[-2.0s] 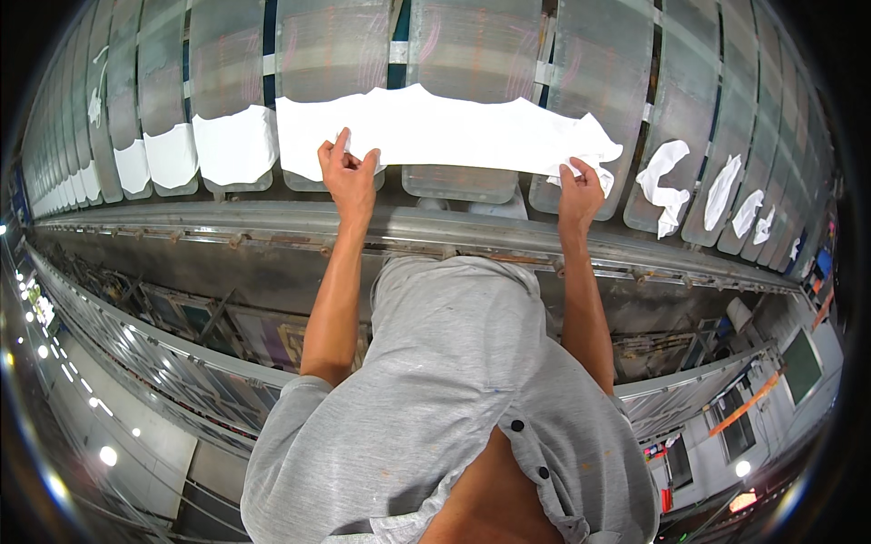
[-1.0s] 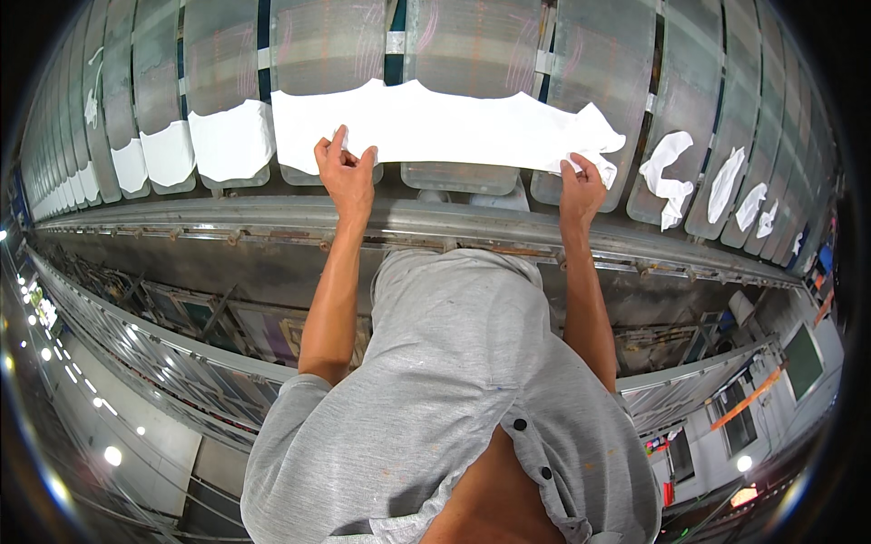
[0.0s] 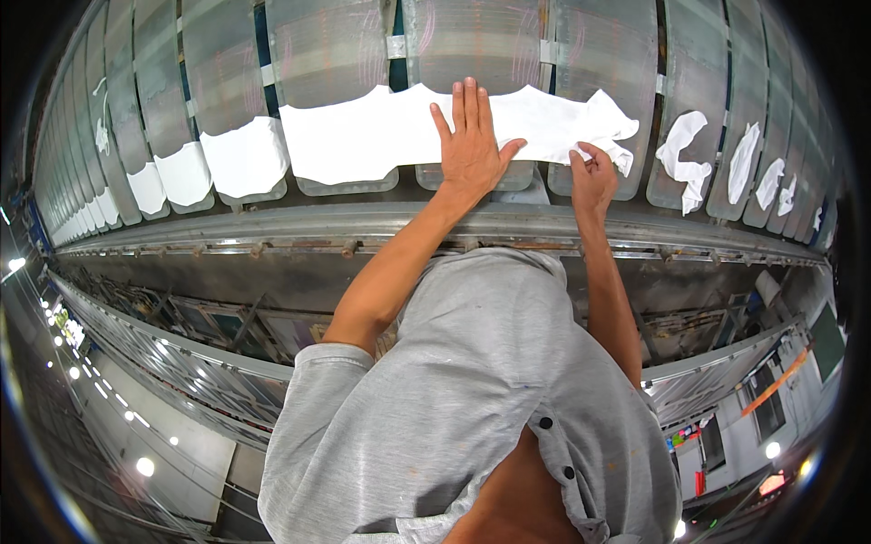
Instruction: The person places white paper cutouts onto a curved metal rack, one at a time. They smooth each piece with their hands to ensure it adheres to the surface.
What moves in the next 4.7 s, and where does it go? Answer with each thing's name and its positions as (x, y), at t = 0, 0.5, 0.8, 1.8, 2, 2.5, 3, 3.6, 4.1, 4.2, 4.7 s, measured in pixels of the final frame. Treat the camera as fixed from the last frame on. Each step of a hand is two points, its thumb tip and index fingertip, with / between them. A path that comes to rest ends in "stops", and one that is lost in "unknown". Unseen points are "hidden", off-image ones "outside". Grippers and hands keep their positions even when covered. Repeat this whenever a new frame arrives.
left hand: (522, 142)/(476, 91) (557, 163)/(531, 102) (500, 164)/(463, 112) (430, 110)/(418, 107) (445, 135)/(439, 117) (461, 144)/(470, 137) (463, 151)/(466, 142) (460, 155)/(459, 153) (457, 165)/(461, 161) (456, 171)/(458, 163) (456, 184)/(456, 179)
right hand: (572, 154)/(580, 146) (576, 156)/(581, 148) (574, 154)/(576, 139) (534, 133)/(526, 135) (524, 163)/(534, 147) (530, 154)/(525, 142) (526, 154)/(524, 146) (514, 160)/(519, 153) (521, 169)/(521, 166) (522, 170)/(521, 165) (524, 182)/(518, 172)

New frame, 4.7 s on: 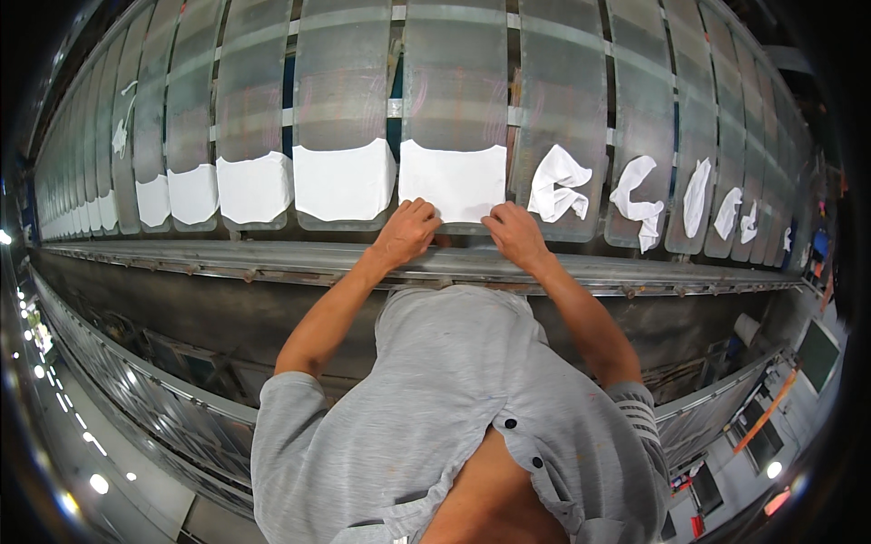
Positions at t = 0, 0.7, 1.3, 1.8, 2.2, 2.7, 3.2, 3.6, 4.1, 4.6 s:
white fabric cutout: (555, 184) (555, 184) (555, 184) (555, 184) (555, 184) (559, 215) (613, 139) (566, 210) (570, 219) (555, 218)
left hand: (434, 233)/(434, 227) (507, 214)/(498, 164) (472, 192)/(435, 150) (466, 206)/(427, 174) (485, 212)/(468, 196) (528, 170)/(520, 170) (529, 107)/(517, 92) (503, 214)/(498, 218) (507, 212)/(502, 204) (485, 219)/(480, 211)
right hand: (493, 232)/(488, 222) (508, 240)/(506, 228) (567, 259)/(567, 255) (584, 217)/(585, 214) (574, 203)/(577, 195) (580, 253)/(577, 249) (667, 187)/(668, 179) (619, 225)/(615, 223) (618, 229)/(609, 223) (613, 232)/(608, 227)

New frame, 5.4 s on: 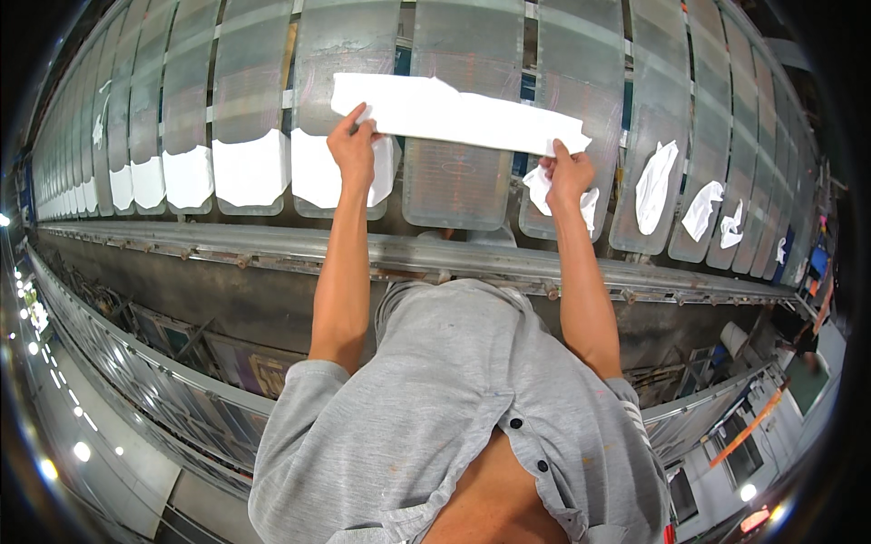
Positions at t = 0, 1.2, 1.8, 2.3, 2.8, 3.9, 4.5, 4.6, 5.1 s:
white fabric cutout: (460, 116) (462, 164) (460, 165) (460, 169) (458, 170) (462, 169) (462, 172) (466, 170) (457, 168)
left hand: (375, 119)/(360, 99) (389, 184)/(357, 166) (387, 183)/(356, 165) (387, 189)/(356, 170) (386, 191)/(356, 170) (496, 199)/(468, 147) (529, 223)/(516, 164) (503, 221)/(484, 161) (445, 194)/(409, 157)
right hand: (558, 140)/(561, 151) (555, 191)/(559, 205) (553, 192)/(558, 206) (553, 195)/(558, 209) (552, 197)/(559, 213) (547, 196)/(548, 209) (550, 201)/(555, 202) (542, 198)/(549, 190) (510, 168)/(505, 167)

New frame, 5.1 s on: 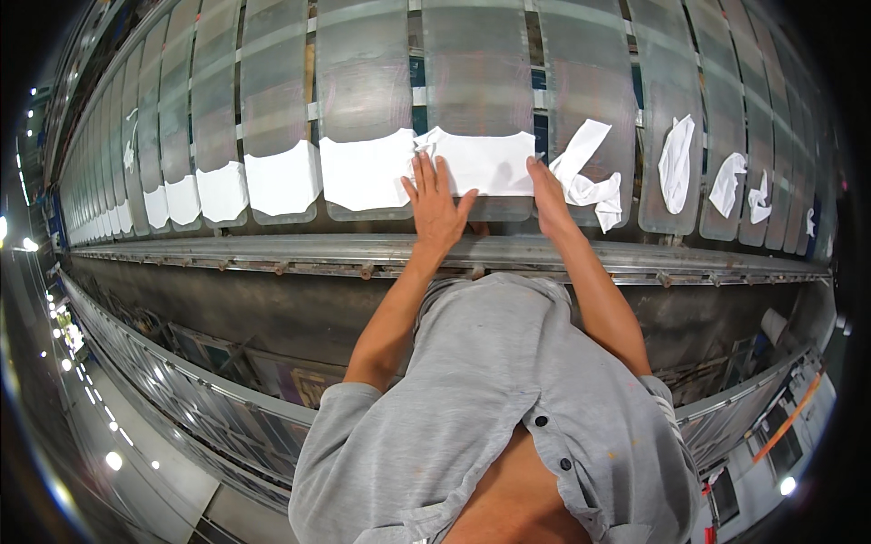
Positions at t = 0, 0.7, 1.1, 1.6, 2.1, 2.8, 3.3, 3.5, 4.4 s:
left hand: (473, 191)/(434, 158) (429, 149)/(426, 135) (467, 199)/(466, 188) (467, 185)/(464, 182) (464, 187)/(466, 180) (457, 207)/(460, 204) (477, 197)/(477, 177) (524, 186)/(516, 142) (479, 196)/(443, 154)
right hand: (533, 160)/(529, 161) (526, 189)/(530, 177) (511, 196)/(516, 187) (515, 187)/(513, 183) (517, 191)/(516, 182) (520, 210)/(515, 202) (522, 222)/(516, 211) (523, 234)/(518, 217) (596, 216)/(605, 204)

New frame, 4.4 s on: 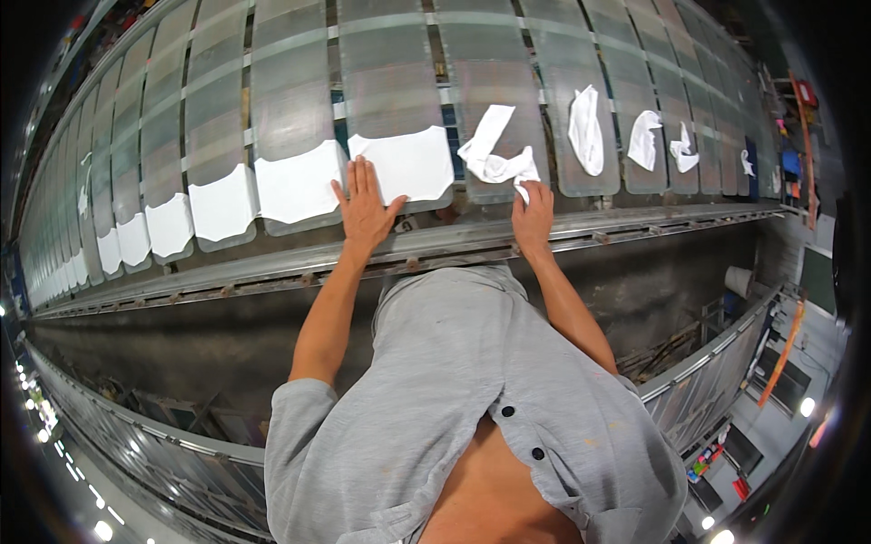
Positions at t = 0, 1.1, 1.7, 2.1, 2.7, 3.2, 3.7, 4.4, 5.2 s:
white fabric cutout: (490, 159) (552, 97) (522, 186) (532, 195) (495, 84) (497, 119) (498, 140) (498, 152) (498, 157)
left hand: (405, 197)/(367, 163) (472, 87)/(477, 79) (475, 198)/(464, 200) (459, 184)/(458, 178) (408, 97)/(400, 100) (424, 141)/(402, 131) (429, 171)/(397, 160) (432, 182)/(396, 172) (432, 188)/(397, 177)
right hand: (520, 195)/(526, 182) (610, 128)/(610, 120) (573, 197)/(569, 195) (591, 194)/(584, 193) (575, 104)/(575, 108) (571, 133)/(574, 125) (570, 151)/(575, 145) (569, 166)/(574, 157) (569, 171)/(572, 162)

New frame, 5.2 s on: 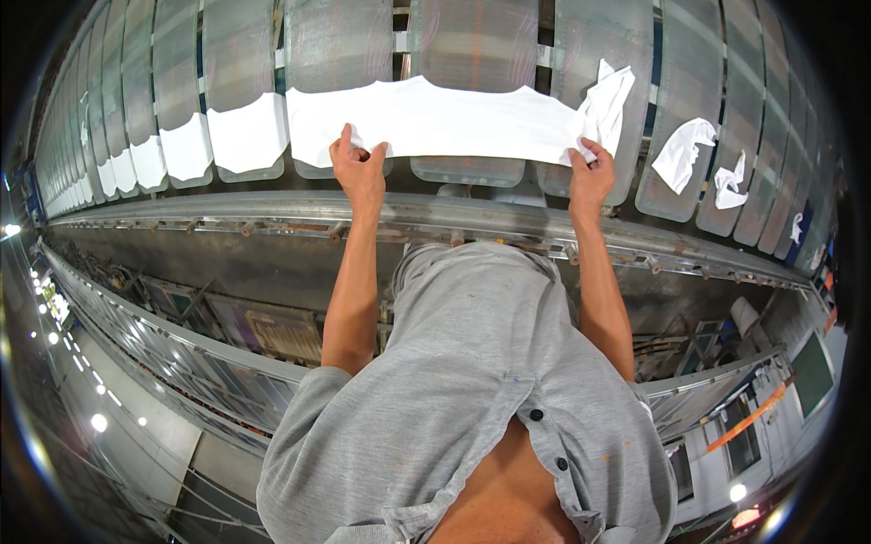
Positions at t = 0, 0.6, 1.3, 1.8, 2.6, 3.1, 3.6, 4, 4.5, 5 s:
white fabric cutout: (465, 124) (466, 123) (472, 122) (470, 123) (474, 119) (472, 120) (474, 110) (473, 108) (471, 116) (470, 122)
left hand: (385, 145)/(350, 127) (387, 144)/(348, 118) (510, 155)/(475, 99) (546, 164)/(517, 102) (459, 134)/(419, 99) (425, 120)/(422, 106) (447, 137)/(446, 132) (450, 144)/(455, 134) (443, 147)/(442, 144) (432, 164)/(440, 159)
right hand: (571, 152)/(580, 142) (566, 152)/(576, 141) (562, 154)/(572, 141) (566, 154)/(574, 142) (534, 115)/(524, 112) (527, 159)/(531, 145) (509, 144)/(513, 141) (508, 148)/(505, 138) (509, 157)/(509, 150) (512, 170)/(507, 162)

